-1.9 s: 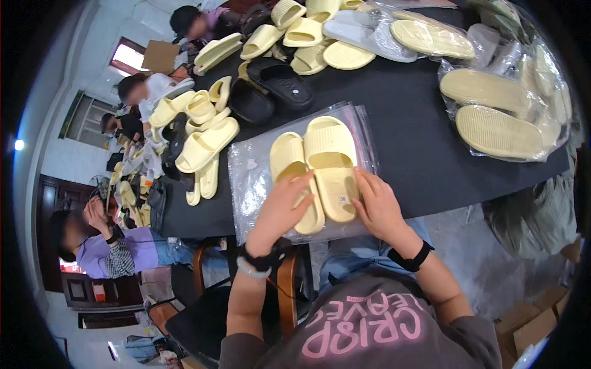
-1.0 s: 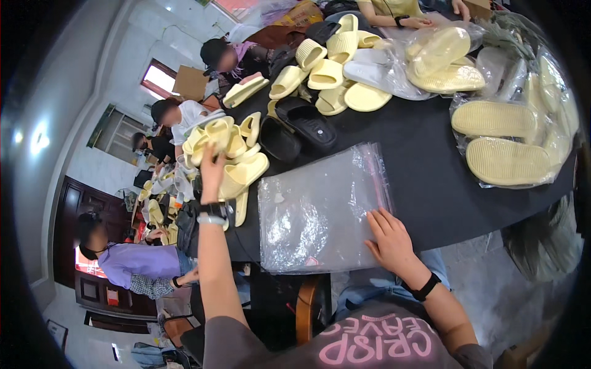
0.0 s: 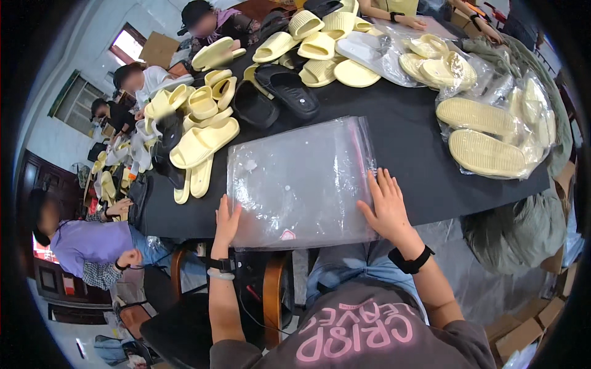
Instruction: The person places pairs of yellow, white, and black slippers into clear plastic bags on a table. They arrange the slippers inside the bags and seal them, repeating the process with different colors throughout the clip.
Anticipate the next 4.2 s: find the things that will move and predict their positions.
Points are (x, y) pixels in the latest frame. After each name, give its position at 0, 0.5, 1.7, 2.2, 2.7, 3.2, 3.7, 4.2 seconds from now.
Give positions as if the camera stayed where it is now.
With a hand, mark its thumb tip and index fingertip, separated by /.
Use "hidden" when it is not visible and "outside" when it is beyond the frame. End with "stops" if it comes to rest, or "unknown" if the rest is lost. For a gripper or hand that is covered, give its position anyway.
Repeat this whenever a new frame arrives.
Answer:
pair of yellow slippers: (482, 134) (482, 134) (304, 177) (283, 186) (285, 187) (285, 187) (283, 186) (323, 177)
clear plastic bag: (484, 134) (484, 134) (301, 172) (293, 188) stops
left hand: (238, 205)/(224, 195) (268, 211)/(258, 191) (290, 220)/(273, 200) (291, 221)/(282, 201) (220, 240)/(212, 223) (249, 191)/(243, 179) stops
right hand: (359, 204)/(369, 174) (353, 204)/(361, 175) (352, 118)/(345, 93) (362, 182)/(362, 173) (353, 198)/(350, 185) (343, 170)/(339, 182) (305, 203)/(294, 195) (327, 188)/(319, 183)

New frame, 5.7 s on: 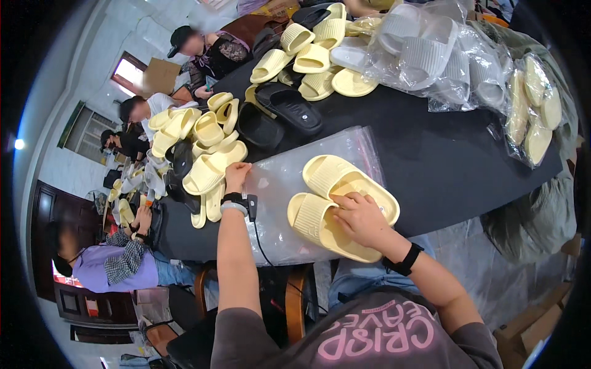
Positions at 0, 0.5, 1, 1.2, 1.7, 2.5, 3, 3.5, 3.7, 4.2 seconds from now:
pair of yellow slippers: (344, 207) (344, 206) (322, 204) (319, 199) (321, 197) (174, 142) (180, 152) stops
pair of light grey slippers: (418, 46) (418, 46) (418, 46) (418, 46) (418, 46) (418, 46) (418, 46) (418, 46) (418, 46) (416, 61)
clear plastic bag: (416, 48) (416, 48) (416, 48) (416, 48) (416, 48) (416, 48) (416, 48) (416, 48) (416, 48) (416, 63)
left hand: (250, 164)/(249, 168) (267, 210)/(258, 195) (273, 216)/(260, 199) (268, 214)/(255, 197) (326, 202)/(317, 186) (170, 145)/(165, 133) (246, 215)/(240, 210) (280, 217)/(268, 202) (289, 217)/(273, 201) (290, 216)/(273, 201)
right hand: (339, 221)/(335, 212) (339, 218)/(336, 210) (316, 215)/(316, 206) (317, 215)/(313, 196) (375, 211)/(370, 194) (371, 218)/(365, 205) (383, 207)/(390, 178) (369, 220)/(372, 190) (396, 180)/(402, 146) (414, 75)/(420, 69)

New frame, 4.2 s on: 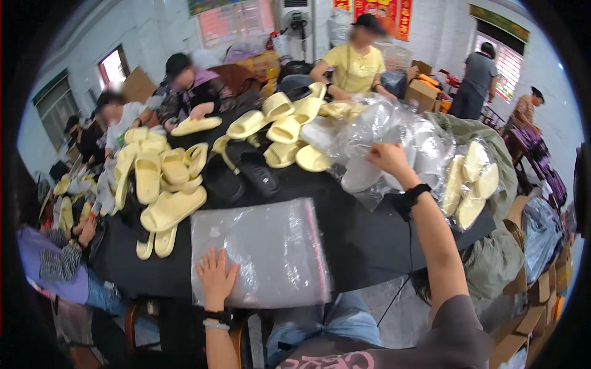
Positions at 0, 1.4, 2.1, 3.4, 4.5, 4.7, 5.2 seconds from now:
pair of light grey slippers: (371, 148) (267, 244) (263, 251) (355, 233) (269, 260) (267, 257) (250, 256)
clear plastic bag: (371, 149) (261, 250) (263, 256) (263, 258) (259, 254) stops
left hand: (235, 267)/(221, 250) (202, 285)/(199, 277) (197, 268)/(191, 256) (231, 267)/(215, 245) (216, 262)/(208, 244) (268, 267)/(260, 248) (247, 259)/(242, 251)
right hand: (367, 159)/(373, 154) (324, 258)/(325, 237) (319, 265)/(309, 255) (358, 239)/(352, 231) (309, 274)/(309, 255) stops

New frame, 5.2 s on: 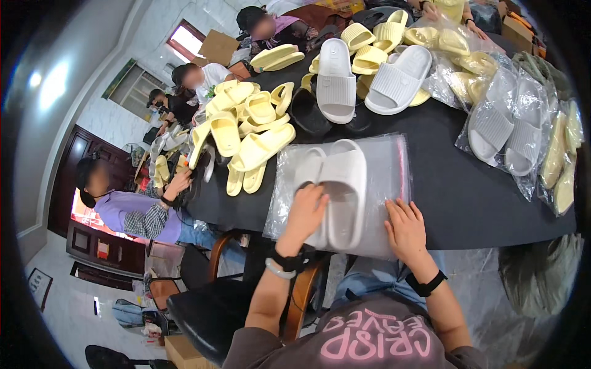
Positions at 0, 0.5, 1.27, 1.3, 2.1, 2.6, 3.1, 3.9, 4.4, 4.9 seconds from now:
pair of light grey slippers: (331, 194) (223, 129) stops
pair of light grey slippers: (507, 120) (507, 120) (507, 120) (507, 120) (511, 123) (461, 136) (326, 187) (339, 187) (337, 193) (330, 186)
clear plastic bag: (505, 124) (505, 124) (505, 124) (505, 124) (510, 121) (460, 140) (316, 193) (339, 192) (338, 194) (331, 195)
left hand: (327, 197)/(323, 188) (220, 131)/(213, 125) (283, 200)/(273, 190) (284, 201)/(272, 190) (313, 204)/(304, 187) (315, 204)/(304, 187) (313, 206)/(309, 189) (266, 219)/(266, 213) (266, 225)/(261, 215) (291, 197)/(288, 185)
right hand: (388, 222)/(390, 203) (388, 225)/(389, 204) (390, 216)/(400, 191) (389, 217)/(399, 191) (499, 135)/(508, 113) (477, 123)/(489, 125) (331, 165)/(331, 153) (391, 220)/(399, 218) (384, 247)/(386, 244) (379, 209)/(372, 184)

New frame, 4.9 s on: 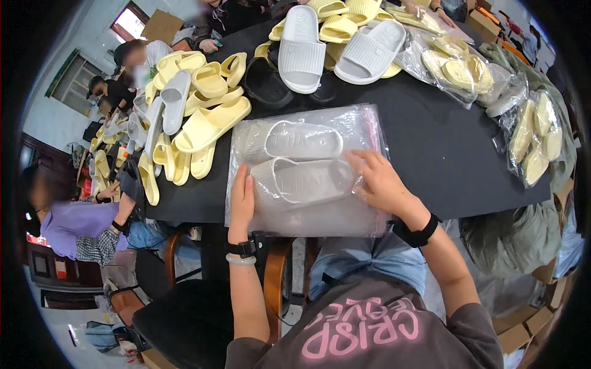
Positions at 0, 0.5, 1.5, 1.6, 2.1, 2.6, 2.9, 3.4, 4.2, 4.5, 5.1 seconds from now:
pair of light grey slippers: (297, 161) (297, 161) (356, 167) (376, 167) (368, 156) (312, 173) (316, 172) (310, 171) (205, 73) (202, 79) (202, 79)
left hand: (250, 178)/(245, 165) (253, 179)/(249, 165) (262, 180)/(254, 164) (269, 184)/(254, 165) (273, 189)/(253, 168) (266, 195)/(252, 166) (247, 188)/(244, 173) (312, 182)/(305, 161) (193, 91)/(178, 73) (234, 165)/(220, 154) (248, 188)/(235, 170)
right hand: (357, 185)/(348, 157) (340, 174)/(324, 158) (371, 182)/(356, 174) (388, 183)/(376, 175) (405, 180)/(398, 164) (326, 193)/(321, 171) (359, 196)/(363, 170) (355, 200)/(358, 174) (353, 204)/(356, 181) (362, 204)/(363, 180) (366, 202)/(375, 174)

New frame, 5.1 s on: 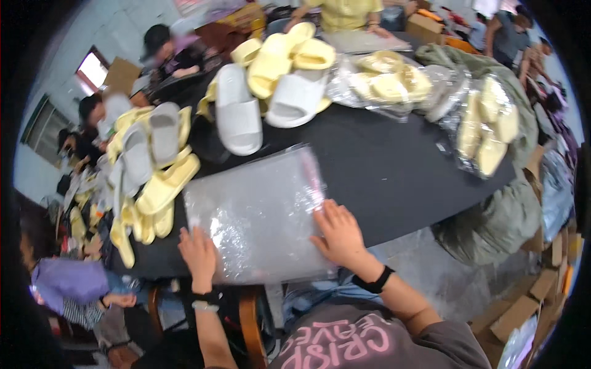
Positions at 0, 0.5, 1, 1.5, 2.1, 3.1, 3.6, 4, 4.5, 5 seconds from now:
pair of yellow slippers: (479, 139) (479, 139) (476, 136) (471, 139) (248, 215) (257, 216) stops
clear plastic bag: (477, 141) (477, 141) (475, 136) (468, 147) (242, 225) (251, 224) (250, 227) (251, 226) (253, 226) (263, 218)
left hand: (207, 241)/(193, 226) (233, 235)/(220, 217) (232, 235)/(219, 217) (233, 233)/(221, 215) (246, 245)/(233, 227) (195, 263)/(189, 252) (195, 265)/(183, 251) (211, 233)/(205, 221) (214, 234)/(206, 222) (210, 237)/(203, 223)
right hand: (314, 237)/(317, 210) (389, 188)/(405, 164) (484, 164)/(483, 164) (464, 167)/(467, 152) (288, 260)/(266, 251) (320, 259)/(325, 246) (318, 246)/(323, 232) (288, 203)/(286, 180) (327, 199)/(318, 184) (349, 199)/(348, 187)

